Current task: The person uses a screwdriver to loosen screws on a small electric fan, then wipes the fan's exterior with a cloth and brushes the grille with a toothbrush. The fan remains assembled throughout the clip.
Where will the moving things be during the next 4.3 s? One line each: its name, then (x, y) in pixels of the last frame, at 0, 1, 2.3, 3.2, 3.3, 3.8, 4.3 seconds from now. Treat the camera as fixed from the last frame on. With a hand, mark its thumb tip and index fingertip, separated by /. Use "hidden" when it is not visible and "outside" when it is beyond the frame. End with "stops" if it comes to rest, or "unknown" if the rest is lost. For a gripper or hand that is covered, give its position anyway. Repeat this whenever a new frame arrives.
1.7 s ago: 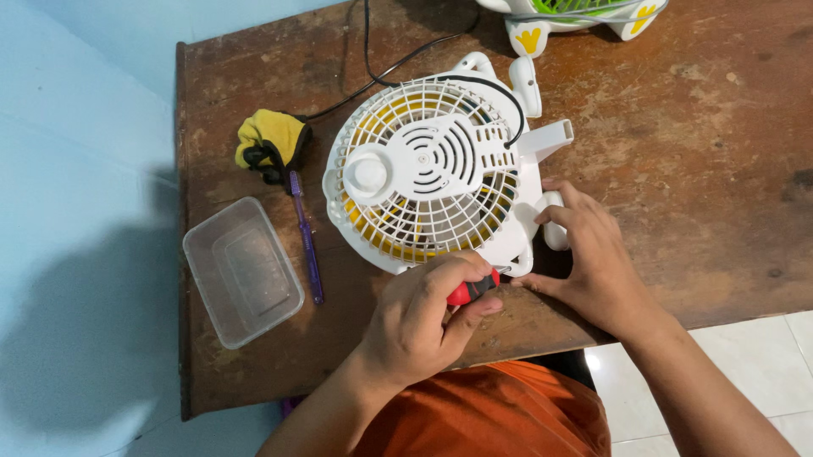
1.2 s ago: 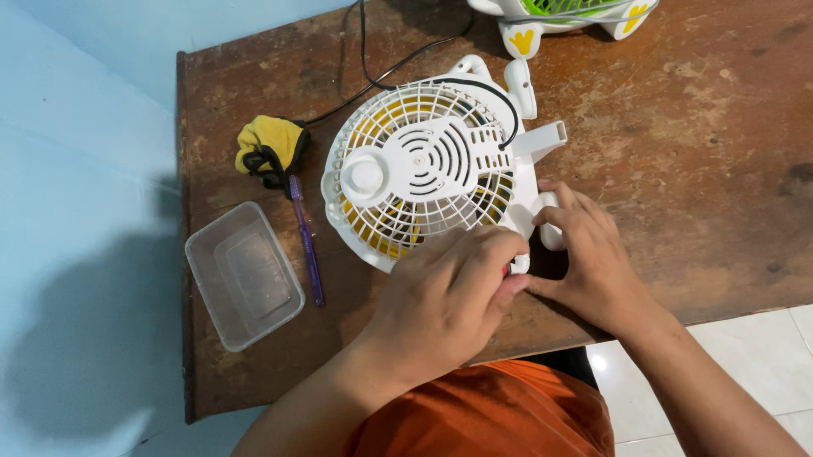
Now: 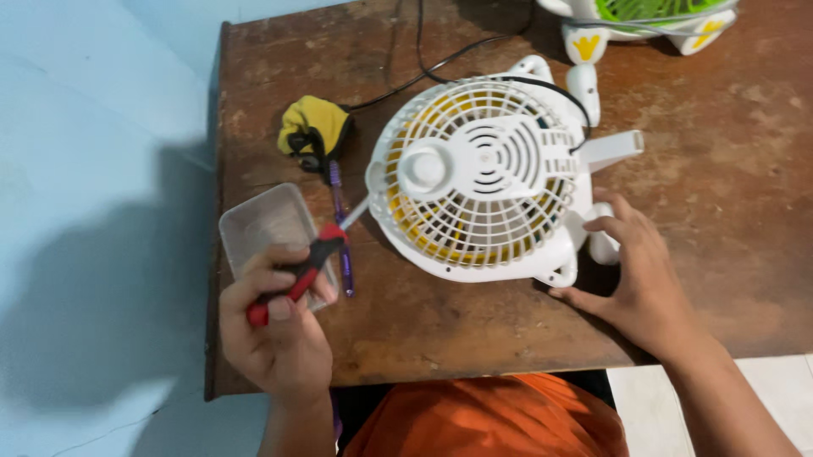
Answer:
white and yellow electric fan: (480, 175) (486, 175) (486, 175) (481, 180) (481, 181) (448, 142) (436, 125)
red and black screwdriver: (320, 250) (339, 248) (334, 271) stops
left hand: (287, 304)/(289, 280) (389, 306)/(392, 265) (407, 271)/(388, 244) (414, 236)/(412, 239) (411, 232)/(411, 233) (356, 173)/(363, 164) (369, 184)/(332, 141)
right hand: (558, 295)/(589, 226) (522, 296)/(529, 278) (496, 309)/(488, 292) (617, 163)/(618, 141) (616, 171)/(618, 145) (578, 197)/(585, 157) (541, 190)/(549, 167)

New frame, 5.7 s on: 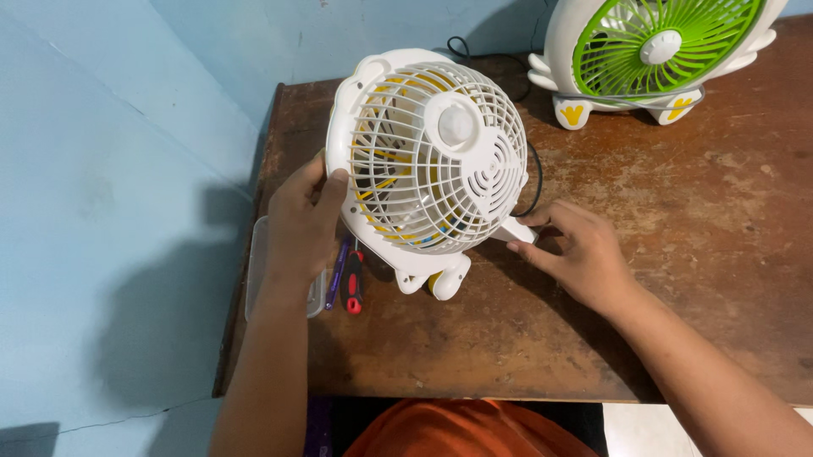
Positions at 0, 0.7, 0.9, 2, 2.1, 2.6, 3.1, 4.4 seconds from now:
white and yellow electric fan: (428, 165) (451, 163) (467, 163) (447, 135) (444, 136) (437, 156) (486, 202) (477, 199)
left hand: (342, 174)/(346, 153) (393, 198)/(370, 164) (432, 210)/(402, 170) (363, 129)/(361, 109) (353, 127)/(356, 116) (344, 133)/(362, 145) (407, 162)/(418, 183) (361, 168)/(349, 149)
right hand: (516, 248)/(530, 224) (527, 232)/(538, 216) (534, 231)/(542, 212) (515, 239)/(546, 152) (508, 245)/(544, 148) (520, 253)/(535, 180) (547, 244)/(559, 224) (513, 237)/(490, 181)

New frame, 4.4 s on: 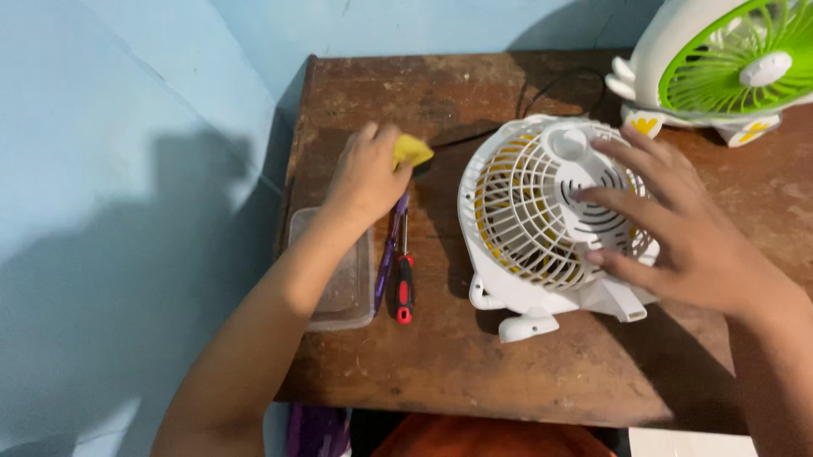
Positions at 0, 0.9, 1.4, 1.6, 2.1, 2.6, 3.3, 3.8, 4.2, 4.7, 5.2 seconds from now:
yellow and black cloth: (404, 152) (533, 295) (526, 295) (512, 292) (480, 286) (520, 291) (496, 283) (500, 280) (510, 287) (498, 267) (452, 205)
left hand: (410, 162)/(399, 139) (533, 331)/(547, 303) (532, 332)/(544, 311) (514, 328)/(528, 302) (503, 329)/(515, 303) (523, 333)/(539, 315) (494, 311)/(517, 295) (509, 304)/(518, 289) (518, 313)/(525, 298) (478, 267)/(484, 256) (457, 206)/(450, 196)
right hand: (596, 262)/(581, 198) (555, 250)/(544, 190) (558, 248)/(542, 195) (559, 247)/(542, 198) (556, 247)/(541, 196) (549, 270)/(545, 199) (573, 270)/(561, 175) (527, 229)/(552, 144) (543, 254)/(534, 168) (574, 261)/(537, 181) (569, 256)/(543, 194)

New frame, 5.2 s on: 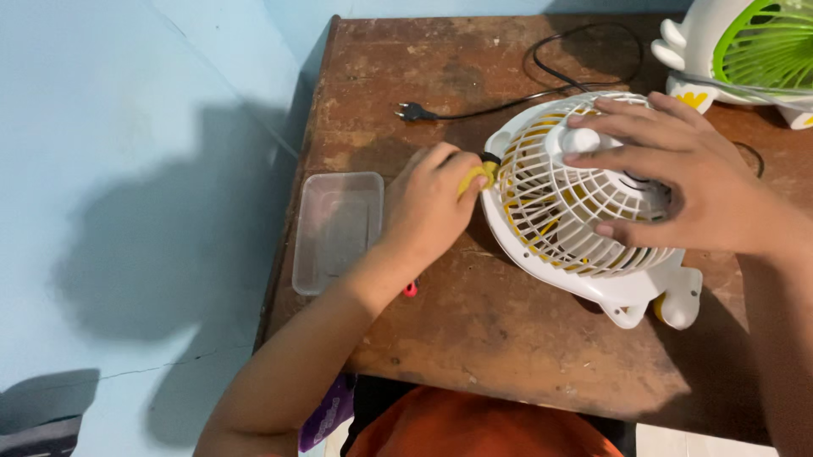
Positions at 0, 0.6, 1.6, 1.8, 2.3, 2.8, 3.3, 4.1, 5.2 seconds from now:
white and yellow electric fan: (587, 197) (591, 195) (592, 194) (606, 194) (614, 200) (650, 216) (628, 205) (615, 200) (624, 202)
yellow and black cloth: (474, 175) (482, 159) (648, 271) (611, 286) (567, 293) (752, 319) (704, 261) (606, 323) (710, 247)
left hand: (480, 180)/(474, 169) (491, 162)/(480, 151) (646, 302)/(638, 270) (606, 311)/(603, 281) (573, 317)/(571, 298) (782, 331)/(740, 301) (662, 212)/(667, 150) (657, 247)/(654, 163) (621, 241)/(666, 165)
right hand: (599, 236)/(575, 169) (569, 242)/(554, 169) (677, 300)/(673, 274) (631, 310)/(631, 290) (614, 318)/(616, 294) (687, 337)/(764, 271) (697, 270)/(721, 232) (604, 340)/(589, 294) (709, 246)/(729, 225)

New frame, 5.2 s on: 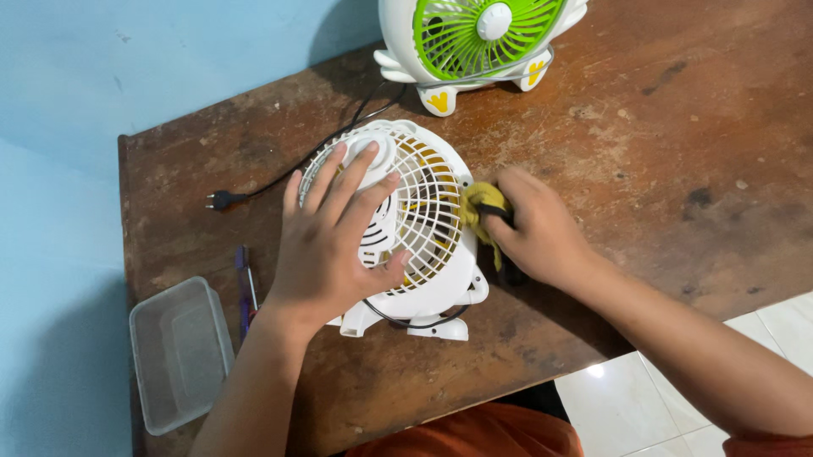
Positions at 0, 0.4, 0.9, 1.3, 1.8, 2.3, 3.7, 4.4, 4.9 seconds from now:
white and yellow electric fan: (385, 222) (392, 218) (398, 223) (405, 226) (398, 228) (403, 230) (378, 255) (378, 255) (393, 241)
yellow and black cloth: (488, 218) (463, 149) (464, 167) (454, 160) (496, 220) (456, 151) (356, 299) (276, 288) (229, 281)
left hand: (403, 253)/(393, 181) (401, 258)/(395, 179) (387, 276)/(394, 196) (392, 280)/(400, 203) (395, 288)/(405, 210) (411, 274)/(405, 199) (335, 344)/(295, 290) (278, 228)/(256, 210) (313, 188)/(316, 219)
right hand: (488, 217)/(492, 195) (462, 156)/(458, 129) (474, 180)/(464, 141) (463, 173)/(454, 132) (496, 233)/(493, 197) (455, 158)/(452, 130) (375, 354)/(352, 274) (481, 201)/(491, 175) (465, 234)/(480, 169)

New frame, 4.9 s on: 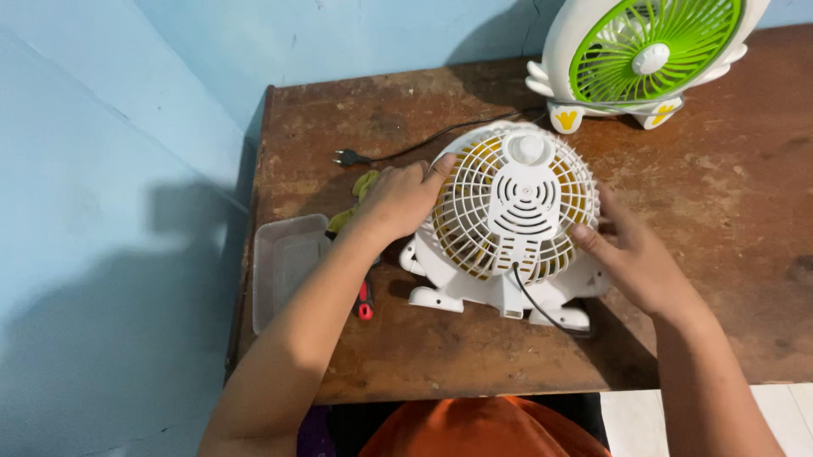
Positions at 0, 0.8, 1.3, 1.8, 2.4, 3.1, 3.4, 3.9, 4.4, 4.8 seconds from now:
white and yellow electric fan: (511, 216) (516, 157) (509, 152) stops
purple toothbrush: (348, 244) (348, 244) (348, 244) (348, 244) (348, 244) (344, 264) (346, 264) (334, 269) (310, 269) (335, 204)
left hand: (449, 156)/(427, 188) (460, 213)/(404, 137) (342, 230)/(335, 214) (293, 291)/(279, 273) (288, 298)/(278, 276) (298, 304)/(294, 286) (312, 308)/(309, 290) (299, 317)/(300, 299) (304, 304)/(342, 297) (351, 243)/(362, 243)
right hand: (576, 227)/(593, 179) (561, 233)/(624, 137) (530, 283)/(516, 273) (353, 301)/(331, 290) (364, 303)/(337, 295) (367, 309)/(337, 301) (359, 304)/(342, 298) (354, 313)/(326, 309) (362, 338)/(352, 329) (413, 301)/(376, 291)

